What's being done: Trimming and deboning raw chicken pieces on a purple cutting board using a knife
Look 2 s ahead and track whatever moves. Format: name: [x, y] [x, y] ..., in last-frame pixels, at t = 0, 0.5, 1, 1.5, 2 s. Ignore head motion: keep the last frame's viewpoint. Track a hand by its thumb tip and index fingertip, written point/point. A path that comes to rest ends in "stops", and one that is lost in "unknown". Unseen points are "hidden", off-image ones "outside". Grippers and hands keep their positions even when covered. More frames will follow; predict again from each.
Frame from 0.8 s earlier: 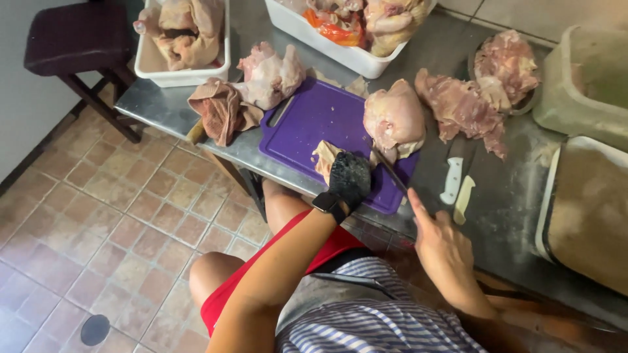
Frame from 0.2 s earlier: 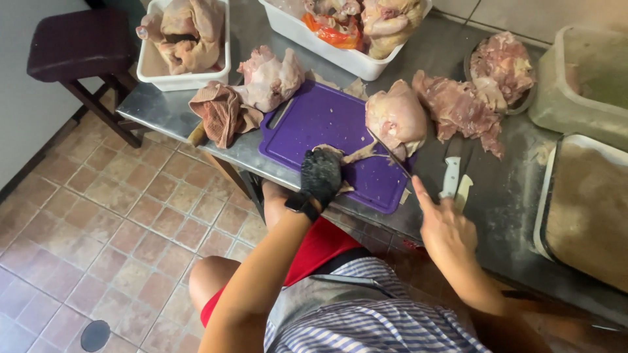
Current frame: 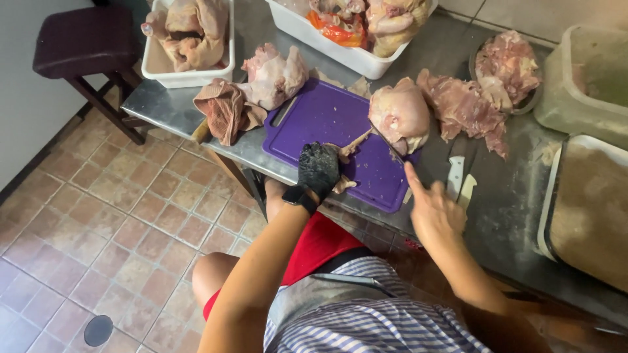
large chef's knife: [394, 152] [400, 155] [422, 207] [360, 193] [380, 163]
small raw chicken piece with skin: [339, 165] [330, 158] [345, 137] [340, 143] [316, 134]
left hand: [339, 165]/[333, 155] [324, 126]/[319, 134] [328, 117]/[333, 115] [356, 156]/[342, 130] [307, 124]/[296, 109]
right hand: [422, 202]/[408, 165] [426, 198]/[412, 168] [452, 243]/[443, 214] [383, 216]/[376, 194] [405, 192]/[396, 173]

